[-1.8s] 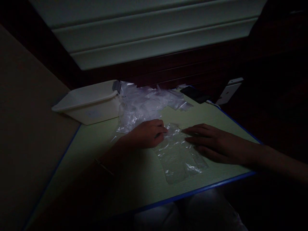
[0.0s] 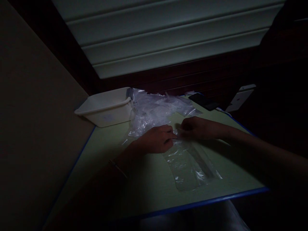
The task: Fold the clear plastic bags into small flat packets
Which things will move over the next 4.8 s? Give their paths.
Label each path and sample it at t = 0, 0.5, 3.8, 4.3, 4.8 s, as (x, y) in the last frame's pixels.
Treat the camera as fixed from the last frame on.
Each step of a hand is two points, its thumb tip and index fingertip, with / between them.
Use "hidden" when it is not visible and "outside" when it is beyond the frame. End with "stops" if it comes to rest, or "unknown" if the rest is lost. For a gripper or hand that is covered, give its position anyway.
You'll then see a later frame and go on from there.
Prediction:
clear plastic bag: (190, 162) (188, 159) (177, 110) (178, 109) (176, 122)
left hand: (172, 141)/(178, 139) (172, 128)/(174, 121) unknown
right hand: (181, 135)/(186, 134) (182, 133)/(179, 126) (189, 113)/(189, 115) (190, 112)/(191, 116) (193, 116)/(190, 115)

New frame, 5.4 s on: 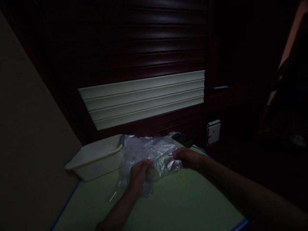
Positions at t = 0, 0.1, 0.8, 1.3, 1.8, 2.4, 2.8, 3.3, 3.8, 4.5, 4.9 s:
clear plastic bag: (163, 162) (164, 162) (163, 162) (164, 161) (164, 162) (163, 162) (168, 167) (176, 178) (170, 176) (172, 174) (171, 173)
left hand: (149, 159)/(152, 162) (150, 159)/(152, 163) (152, 159)/(152, 161) (150, 159)/(149, 157) (150, 159)/(148, 157) (150, 160)/(149, 156) (156, 165)/(158, 160) (166, 169)/(163, 155) (165, 168)/(161, 156) (167, 166)/(165, 166) (163, 166)/(163, 168)
right hand: (174, 156)/(173, 158) (174, 155)/(172, 156) (174, 155)/(171, 153) (176, 154)/(170, 150) (176, 151)/(172, 149) unknown

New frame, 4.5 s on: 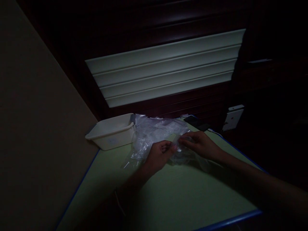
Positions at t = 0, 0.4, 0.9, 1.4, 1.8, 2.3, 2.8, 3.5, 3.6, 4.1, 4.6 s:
clear plastic bag: (184, 155) (182, 154) (179, 152) (179, 153) (177, 153) (179, 153) (179, 156) (183, 157) (183, 156) (179, 161) (173, 147)
left hand: (179, 147)/(176, 147) (174, 147)/(173, 148) (174, 146)/(173, 149) (175, 146)/(174, 150) (174, 144)/(174, 146) (176, 146)/(177, 149) (178, 150)/(179, 152) (176, 146)/(175, 146) (176, 144)/(175, 142) (175, 149)/(176, 149) (161, 138)/(160, 139)
right hand: (180, 140)/(180, 145) (180, 142)/(177, 142) (180, 144)/(177, 136) (180, 144)/(179, 134) (181, 145)/(178, 142) (180, 147)/(177, 138) (178, 144)/(176, 135) (180, 140)/(180, 142) (179, 139)/(181, 141) (178, 148)/(178, 148) (187, 144)/(180, 140)

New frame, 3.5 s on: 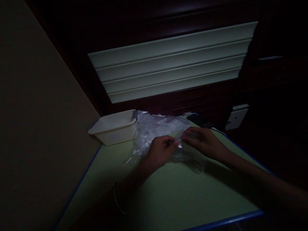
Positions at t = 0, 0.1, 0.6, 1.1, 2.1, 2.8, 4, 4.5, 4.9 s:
clear plastic bag: (186, 155) (186, 154) (182, 158) (176, 145) (175, 133) (177, 137) (187, 144) (186, 149) (190, 179)
left hand: (179, 143)/(178, 143) (179, 142)/(178, 140) (178, 147)/(179, 147) (164, 135)/(162, 136) (161, 132)/(159, 129) (164, 135)/(168, 133) (180, 138)/(175, 135) (178, 138)/(175, 140) (184, 152)/(178, 152)
right hand: (183, 138)/(183, 140) (183, 136)/(184, 139) (181, 145)/(180, 146) (191, 142)/(183, 138) (193, 127)/(189, 125) (200, 118)/(197, 119) (183, 134)/(185, 136) (185, 136)/(181, 134) (193, 146)/(183, 141)

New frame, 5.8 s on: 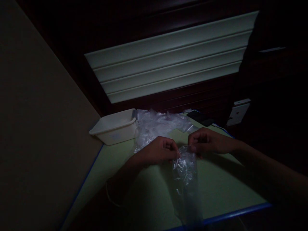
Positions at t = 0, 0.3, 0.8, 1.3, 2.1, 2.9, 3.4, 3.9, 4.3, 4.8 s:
clear plastic bag: (187, 185) (186, 182) (182, 175) (183, 174) (182, 172) (182, 171) (181, 169) (180, 161) (177, 156) (168, 144)
left hand: (184, 157)/(178, 156) (181, 154)/(177, 153) (182, 147)/(178, 147) (181, 146)/(179, 148) (179, 147)/(178, 146) (179, 140)/(179, 143) (177, 140)/(177, 142) (173, 134)/(173, 137) (169, 131)/(169, 135) (158, 124)/(158, 126)
right hand: (191, 150)/(193, 153) (184, 146)/(181, 148) (182, 145)/(185, 149) (181, 142)/(183, 146) (181, 141)/(183, 146) (183, 140)/(183, 144) (183, 137)/(183, 143) (179, 145)/(180, 152) (178, 147)/(179, 156) (176, 152)/(184, 160)

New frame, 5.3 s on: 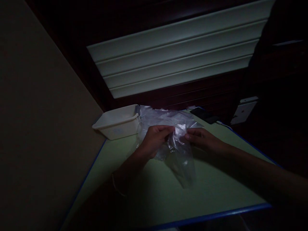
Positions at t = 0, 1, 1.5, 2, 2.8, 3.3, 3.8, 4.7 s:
clear plastic bag: (180, 154) (186, 142) (185, 142) (183, 145) (183, 146) (183, 144) (187, 139) (185, 145)
left hand: (176, 128)/(177, 131) (184, 138)/(183, 140) (183, 137)/(183, 140) (177, 129)/(176, 131) (179, 131)/(178, 135) (179, 131)/(176, 130) (186, 144)/(186, 148) (187, 141)/(186, 142)
right hand: (183, 138)/(181, 142) (189, 126)/(189, 129) (188, 126)/(188, 129) (186, 130)/(187, 135) (187, 129)/(189, 135) (187, 127)/(191, 133) (191, 123)/(193, 127) (188, 127)/(191, 133)

